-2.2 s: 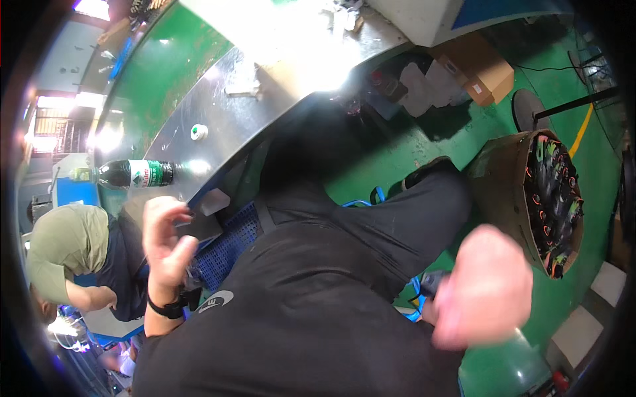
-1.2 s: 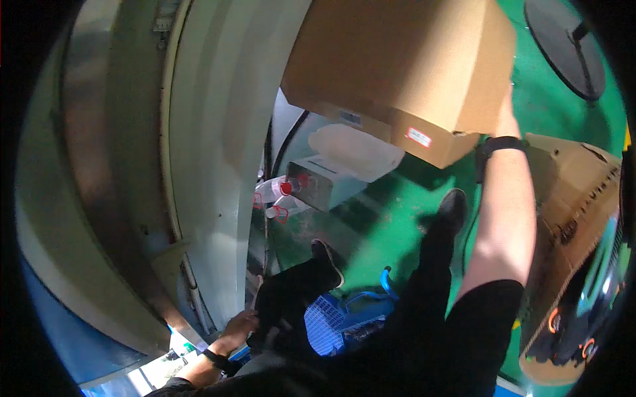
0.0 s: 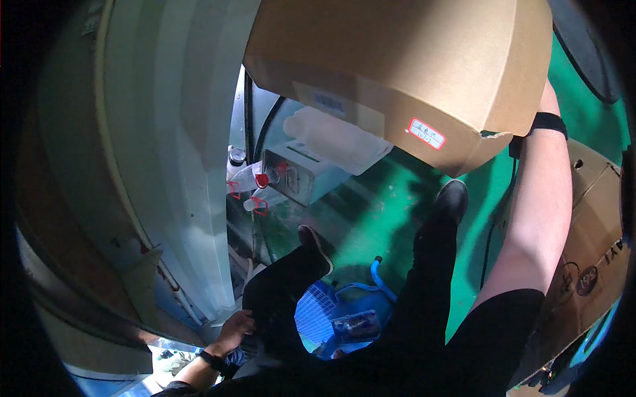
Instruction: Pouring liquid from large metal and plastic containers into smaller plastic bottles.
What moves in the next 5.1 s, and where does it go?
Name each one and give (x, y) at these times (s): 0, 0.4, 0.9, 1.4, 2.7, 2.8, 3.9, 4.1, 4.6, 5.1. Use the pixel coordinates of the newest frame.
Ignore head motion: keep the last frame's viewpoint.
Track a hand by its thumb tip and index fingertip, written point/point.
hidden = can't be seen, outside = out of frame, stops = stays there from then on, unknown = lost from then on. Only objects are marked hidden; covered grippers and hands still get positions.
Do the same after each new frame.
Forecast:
brown cardboard box with small label: (402, 74) (402, 74) (400, 52) outside outside outside outside outside hidden hidden
rectangular metal can with white handle: hidden hidden hidden (426, 41) (426, 41) (408, 32) (412, 73) (358, 309) outside outside
metal can with flat red seal: hidden hidden hidden (452, 3) outside outside outside outside hidden hidden
red can cap: hidden hidden hidden (386, 10) (386, 10) (375, 4) (371, 52) (175, 395) hidden outside
left hand: (249, 324)/(251, 314) (251, 323)/(252, 313) (319, 267)/(299, 207) (390, 114)/(370, 43) (338, 246)/(329, 211) (336, 246)/(327, 212) (277, 307)/(269, 276) (268, 349)/(267, 331) (225, 384)/(219, 379) (206, 367)/(198, 362)
right hand: (487, 48)/(473, 41) (477, 34)/(462, 25) (500, 27)/(489, 16) (488, 22)/(488, 3) outside (426, 43)/(431, 38) (402, 94)/(421, 95) (380, 269)/(428, 253) unknown

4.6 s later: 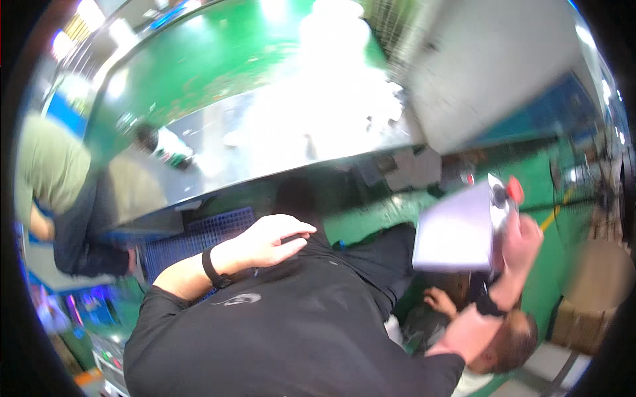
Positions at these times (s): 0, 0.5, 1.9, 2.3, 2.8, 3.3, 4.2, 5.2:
rectangular metal can with white handle: (462, 228) (389, 230) (313, 185) (237, 132) (215, 129) (215, 129) (196, 107) (193, 100)
red can cap: (515, 190) (489, 135) (307, 87) (197, 38) (172, 50) (176, 42) (161, 46) (144, 68)
small white and green bottle cap: (232, 140) (232, 140) (217, 183) (143, 186) (130, 157) stops
left hand: (303, 244)/(314, 231) (218, 217)/(222, 200) (227, 179)/(227, 166) (151, 180)/(145, 170) (144, 183)/(133, 170) (129, 184)/(126, 181) (237, 158)/(238, 132) (201, 162)/(192, 146)
right hand: (512, 214)/(513, 229) (514, 252)/(510, 232) (370, 129)/(391, 137) (229, 45)/(256, 66) (169, 44)/(190, 34) (171, 42)/(190, 30) (179, 35)/(167, 40) (143, 56)/(154, 51)

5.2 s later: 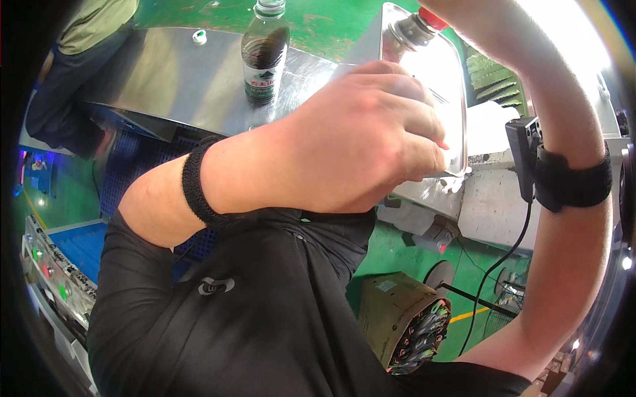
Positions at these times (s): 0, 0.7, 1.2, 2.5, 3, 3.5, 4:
rectangular metal can with white handle: (417, 89) (422, 93) (422, 92) (395, 92) (377, 117) (392, 142) (405, 172)
left hand: (415, 173)/(437, 164) (405, 170)/(431, 160) (402, 166)/(431, 156) (422, 188)/(445, 176) (448, 254)/(482, 239) (192, 68)/(189, 46) (209, 48)/(209, 38)
right hand: (440, 6)/(434, 7) (464, 12)/(457, 12) (437, 9)/(445, 12) (413, 174)/(415, 164) (373, 196)/(382, 176) (352, 195)/(383, 176) (356, 207)/(383, 187)

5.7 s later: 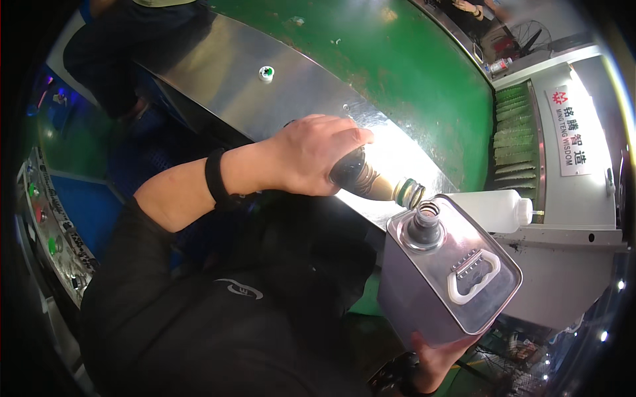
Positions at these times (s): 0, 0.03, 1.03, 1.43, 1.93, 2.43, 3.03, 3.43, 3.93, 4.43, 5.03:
rectangular metal can with white handle: (447, 273) (447, 274) (453, 285) (453, 286) (454, 286) (462, 285) (468, 281) stops
green-labeled plastic bottle of dark liquid: (358, 171) (357, 174) (352, 186) stops
left hand: (340, 175)/(368, 141) (341, 176)/(369, 144) (336, 189)/(372, 162) (334, 193)/(371, 166) (336, 198)/(369, 173) (332, 199)/(372, 166) (334, 198)/(371, 163) (334, 198)/(372, 162) (332, 199)/(371, 167) (332, 199)/(370, 168) (331, 198)/(359, 173)
right hand: (416, 337)/(486, 309) (417, 338)/(487, 310) (427, 346)/(499, 313) (431, 346)/(500, 313) (440, 341)/(501, 307) (442, 346)/(508, 306) (450, 346)/(517, 306) (452, 350)/(520, 307) (451, 344)/(516, 299) stops

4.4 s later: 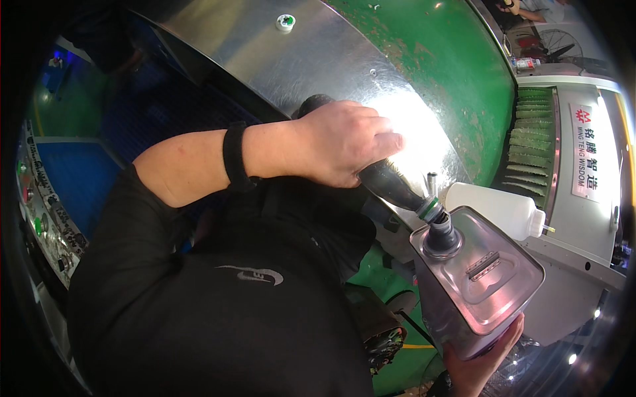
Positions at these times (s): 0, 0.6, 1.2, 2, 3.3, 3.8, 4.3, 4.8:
left hand: (349, 173)/(400, 145) (350, 171)/(387, 149) (349, 170)/(384, 148) (352, 169)/(387, 148) (352, 171)/(386, 151) stops

